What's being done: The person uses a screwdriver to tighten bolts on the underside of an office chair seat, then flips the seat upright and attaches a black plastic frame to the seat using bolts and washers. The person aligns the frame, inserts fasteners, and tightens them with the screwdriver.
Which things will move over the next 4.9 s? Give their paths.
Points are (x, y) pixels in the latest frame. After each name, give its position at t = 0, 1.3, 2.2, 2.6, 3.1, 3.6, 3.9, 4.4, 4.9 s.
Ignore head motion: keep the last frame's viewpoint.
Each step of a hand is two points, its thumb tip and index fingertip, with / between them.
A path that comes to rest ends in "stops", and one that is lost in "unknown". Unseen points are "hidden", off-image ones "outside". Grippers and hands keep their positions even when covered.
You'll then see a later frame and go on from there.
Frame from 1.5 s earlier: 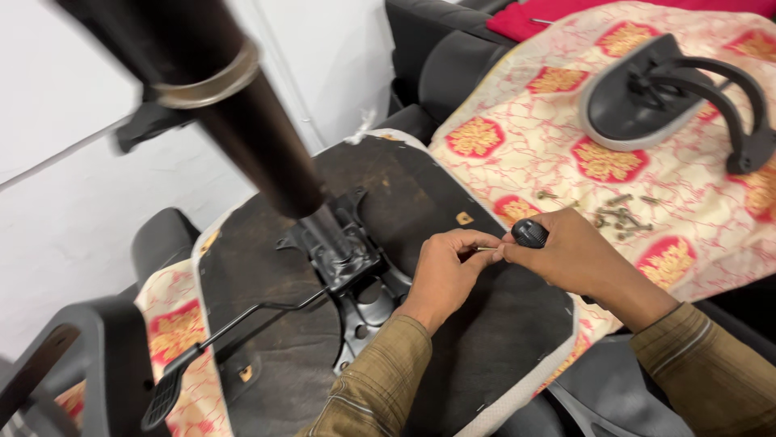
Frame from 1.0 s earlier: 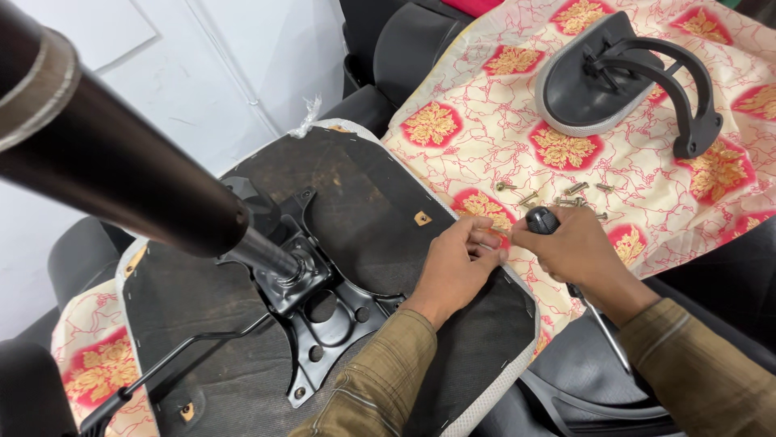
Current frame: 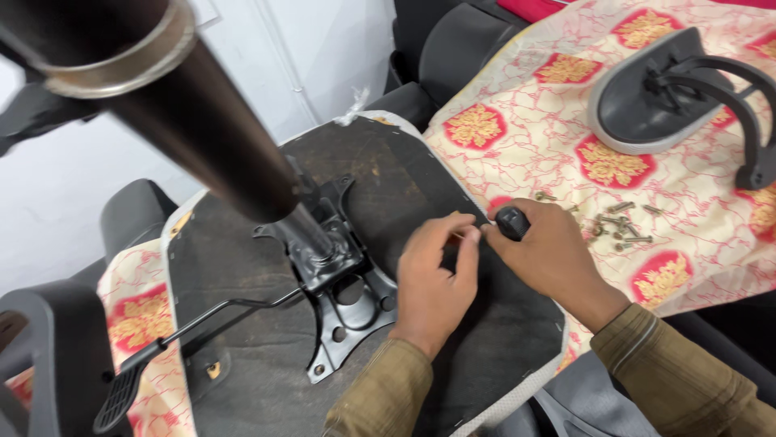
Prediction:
black-handled screwdriver: (514, 225) (435, 257) outside outside outside outside outside outside outside
chair gas cylinder with tilt mechanism: (281, 209) (371, 208) outside outside outside outside outside outside outside
left hand: (472, 237)/(468, 222) (404, 193)/(401, 220) outside outside outside outside outside outside outside/(633, 427)
right hand: (490, 231)/(501, 226) (402, 275)/(411, 270) outside outside outside outside outside outside outside

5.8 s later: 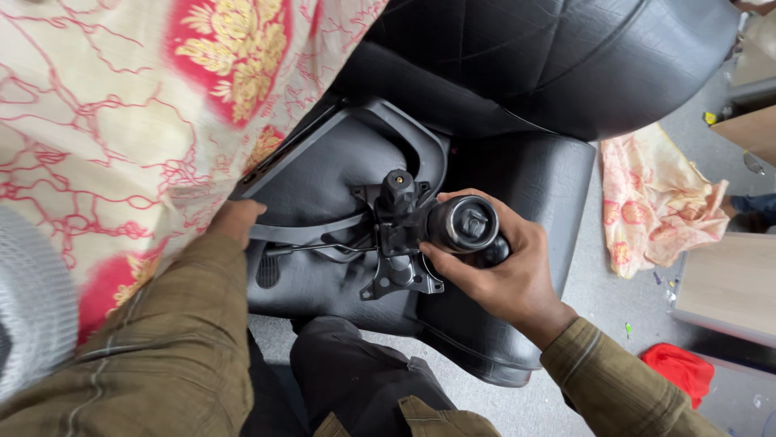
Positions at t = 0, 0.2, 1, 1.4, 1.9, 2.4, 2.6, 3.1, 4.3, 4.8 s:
black-handled screwdriver: (493, 254) (524, 278) (615, 363) (660, 403) outside outside outside (551, 278) hidden hidden
chair gas cylinder with tilt mechanism: (424, 231) (437, 241) (459, 283) (474, 276) (490, 287) (491, 295) (491, 292) (443, 283) hidden hidden
black plastic armrest frame: (333, 176) (352, 163) (343, 230) (336, 236) (341, 226) (367, 229) (353, 214) (289, 263) hidden hidden
left hand: (265, 206)/(253, 208) (271, 205)/(248, 184) (320, 293)/(284, 281) (292, 295)/(263, 266) (293, 289)/(260, 258) (329, 297)/(293, 275) (323, 289)/(283, 274) (326, 331)/(255, 324) unknown
right hand: (431, 259)/(441, 208) (449, 280)/(461, 218) (519, 352)/(542, 282) (595, 320)/(619, 293) (601, 372)/(607, 358) (601, 395)/(602, 367) (598, 394)/(599, 363) (503, 296)/(513, 239) unknown

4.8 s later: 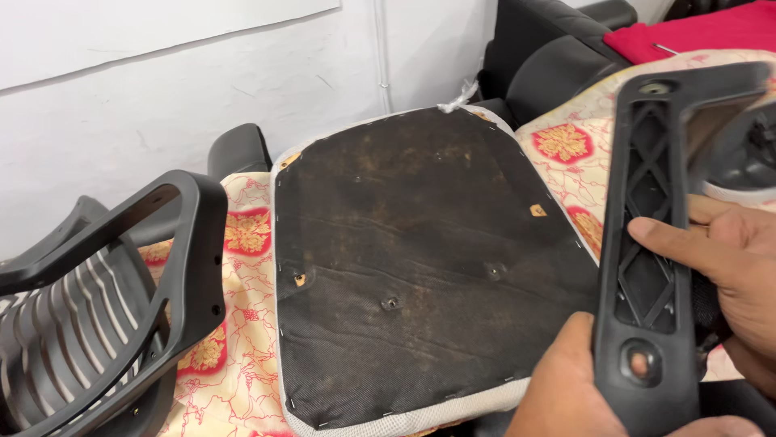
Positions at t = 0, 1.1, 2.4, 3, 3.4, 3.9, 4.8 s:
black-handled screwdriver: (709, 318) (628, 196) (518, 267) hidden hidden hidden hidden
black plastic armrest frame: (655, 231) (558, 147) (458, 161) (483, 166) (478, 172) (483, 172) (512, 161)
left hand: (753, 421)/(675, 333) (634, 289)/(572, 243) (424, 209)/(446, 219) (471, 221)/(466, 242) (448, 229)/(434, 231) (431, 229)/(417, 222) (476, 148)/(458, 158)
right hand: (646, 234)/(622, 227) (554, 179)/(552, 126) (459, 266)/(468, 233) (494, 259)/(522, 227) (489, 262)/(503, 237) (481, 255)/(500, 216) (544, 206)/(580, 212)

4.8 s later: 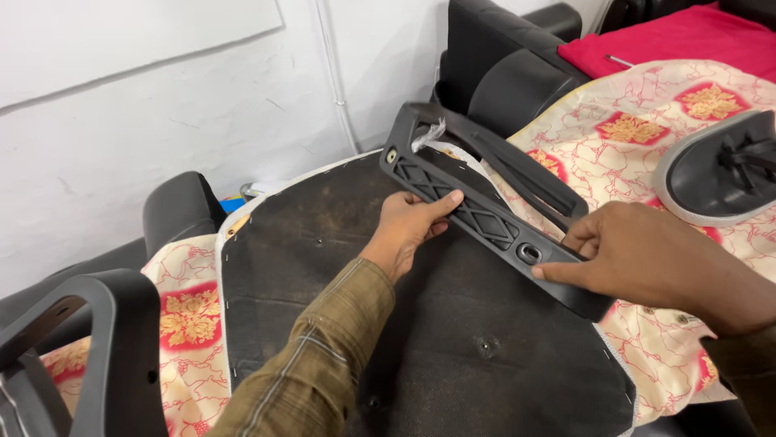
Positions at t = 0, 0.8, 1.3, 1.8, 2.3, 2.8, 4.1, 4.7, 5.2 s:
black-handled screwdriver: hidden (772, 353) outside (771, 396) hidden hidden hidden hidden hidden
black plastic armrest frame: (495, 206) (591, 172) (696, 177) (696, 192) (684, 194) stops
chair seat cushion with black underside: (412, 310) (412, 310) (412, 310) (412, 310) (412, 310) (412, 307) (429, 209) (373, 292) (371, 326)
left hand: (455, 197)/(434, 205) (619, 132)/(590, 110) (708, 261)/(705, 214) (613, 294)/(605, 267) (566, 286)/(556, 265) (339, 202)/(306, 188) (216, 108)/(225, 113) (227, 426)/(268, 414) outside
right hand: (547, 280)/(587, 282) (618, 267)/(662, 267) outside/(748, 272) (767, 272)/(731, 289) (763, 284)/outside (590, 375)/(634, 412) (658, 75)/(679, 127) (356, 103)/(389, 108) (239, 197)/(280, 188)

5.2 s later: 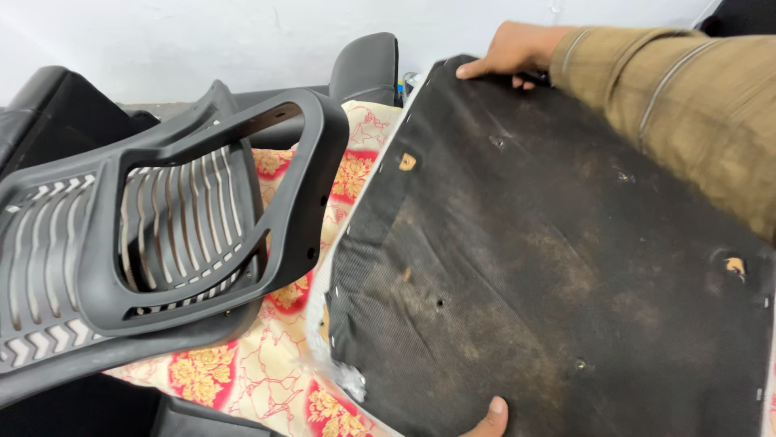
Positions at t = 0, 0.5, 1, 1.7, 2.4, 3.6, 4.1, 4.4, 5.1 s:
chair seat cushion with black underside: (546, 255) (522, 272) (524, 271) (676, 294) stops
left hand: (444, 357)/(449, 353) (481, 398)/(482, 390) (504, 416)/(506, 414) (492, 256)/(464, 222) (643, 302)/(621, 270) (746, 420)/(759, 372) outside outside outside
right hand: (461, 76)/(500, 82) (486, 134)/(494, 125) (709, 323)/(737, 351) outside outside outside outside outside outside

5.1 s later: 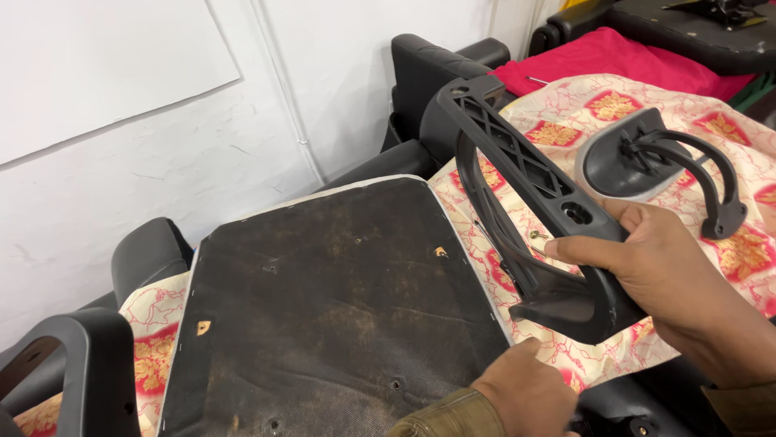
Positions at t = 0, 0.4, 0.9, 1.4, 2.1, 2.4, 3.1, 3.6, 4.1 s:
black plastic armrest frame: (533, 212) (550, 224) (621, 251) (660, 259) (591, 217) (679, 262) outside outside outside
chair seat cushion with black underside: (346, 322) (346, 322) (375, 311) (369, 296) (304, 242) (301, 225) (293, 183) (311, 172) hidden
left hand: outside/(543, 414) (500, 356)/(498, 302) (425, 318)/(465, 274) (422, 305)/(443, 258) (231, 145)/(221, 46) unknown
right hand: (559, 248)/(558, 223) (562, 281)/(565, 247) (641, 399)/(650, 329) (665, 396)/(673, 322) (615, 289)/(606, 244) (633, 238)/(629, 201) (574, 26)/outside (471, 51)/outside (457, 45)/outside

